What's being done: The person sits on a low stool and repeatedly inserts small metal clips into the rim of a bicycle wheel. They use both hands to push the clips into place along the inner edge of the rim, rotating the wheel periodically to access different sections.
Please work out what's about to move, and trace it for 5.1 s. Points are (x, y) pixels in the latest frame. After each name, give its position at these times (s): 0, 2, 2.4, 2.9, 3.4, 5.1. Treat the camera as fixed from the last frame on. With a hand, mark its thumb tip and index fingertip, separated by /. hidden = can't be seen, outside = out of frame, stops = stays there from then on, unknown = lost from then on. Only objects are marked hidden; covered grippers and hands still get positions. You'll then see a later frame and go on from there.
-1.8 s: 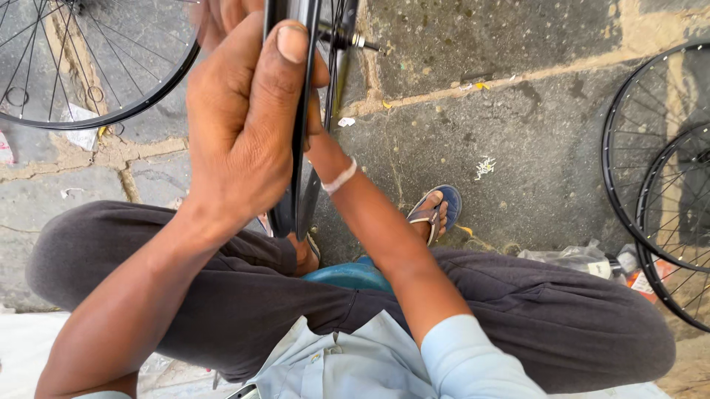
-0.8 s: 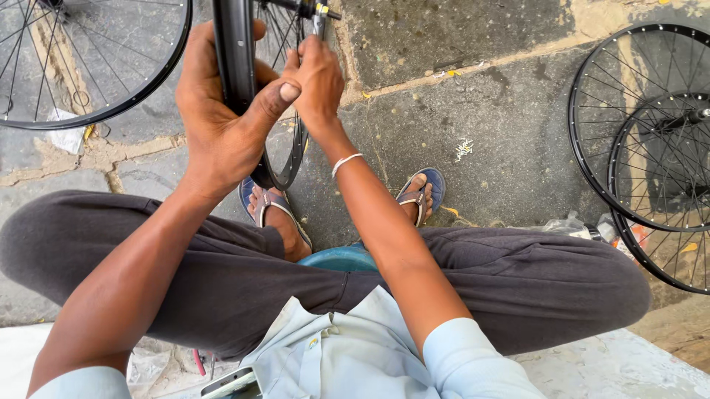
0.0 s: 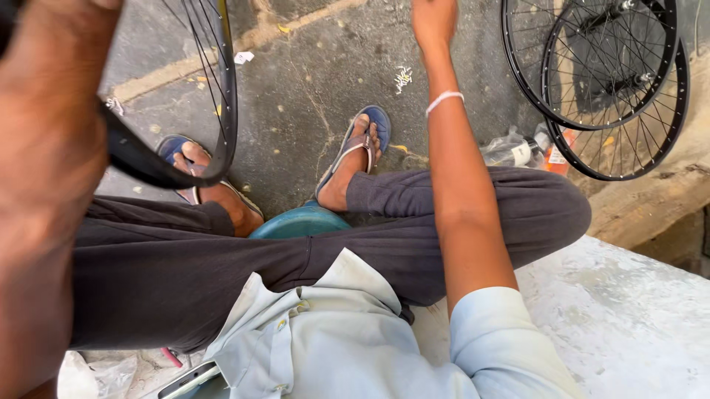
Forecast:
black bicycle wheel with loose spokes: (155, 67) outside (81, 23) (111, 16) (164, 12) (180, 54)
small silver spoke nipple: hidden hidden (105, 27) (128, 20) hidden hidden
left hand: (129, 59)/(63, 14) (215, 25)/(167, 35) (206, 13)/(164, 2) (230, 11)/(183, 15) (59, 63)/outside (173, 75)/(139, 73)

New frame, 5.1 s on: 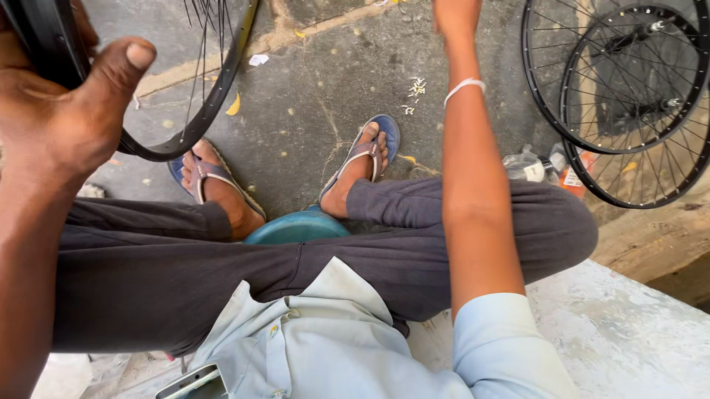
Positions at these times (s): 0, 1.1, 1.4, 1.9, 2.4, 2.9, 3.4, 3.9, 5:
black bicycle wheel with loose spokes: (144, 44) outside (109, 6) (70, 27) (85, 15) outside (230, 13) (236, 5) outside
small silver spoke nipple: hidden hidden hidden (113, 54) (143, 44) hidden hidden hidden hidden
left hand: (133, 67)/(97, 62) (200, 30)/(145, 37) (225, 25)/(149, 20) (235, 39)/(168, 21) (225, 46)/(164, 5) (59, 102)/(45, 24) (104, 109)/(92, 42) (113, 95)/(101, 32) (155, 95)/(179, 99)
right hand: (449, 2)/(452, 0) (405, 87)/(410, 81) outside (130, 43)/outside (169, 2)/outside (135, 82)/(76, 44) (163, 105)/(119, 70) (171, 94)/(128, 72) outside

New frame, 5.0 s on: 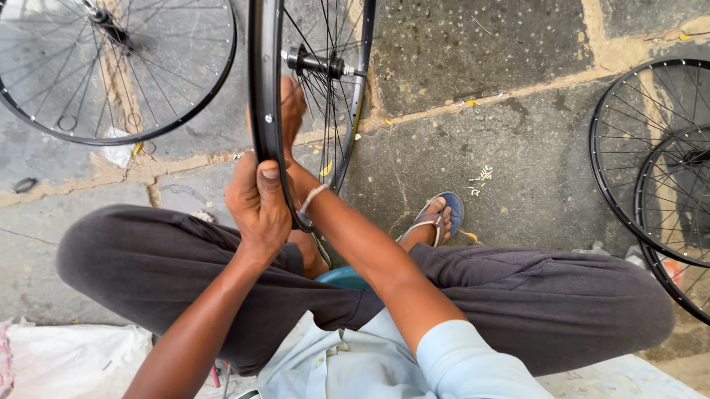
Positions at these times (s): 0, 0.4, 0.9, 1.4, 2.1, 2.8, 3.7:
black bicycle wheel with loose spokes: (311, 83) (305, 67) (290, 75) (297, 75) (301, 83) (298, 85) (295, 85)
left hand: (270, 169)/(281, 172) (271, 169)/(288, 162) (297, 151)/(266, 122) (299, 150)/(270, 125) (313, 164)/(281, 108) (305, 160)/(271, 99) (296, 93)/(271, 28)
right hand: (253, 84)/(262, 85) (228, 62)/(228, 60) (323, 106)/(334, 89) (317, 111)/(315, 105) (298, 105)/(313, 94) (311, 103)/(321, 96) (285, 152)/(288, 143)

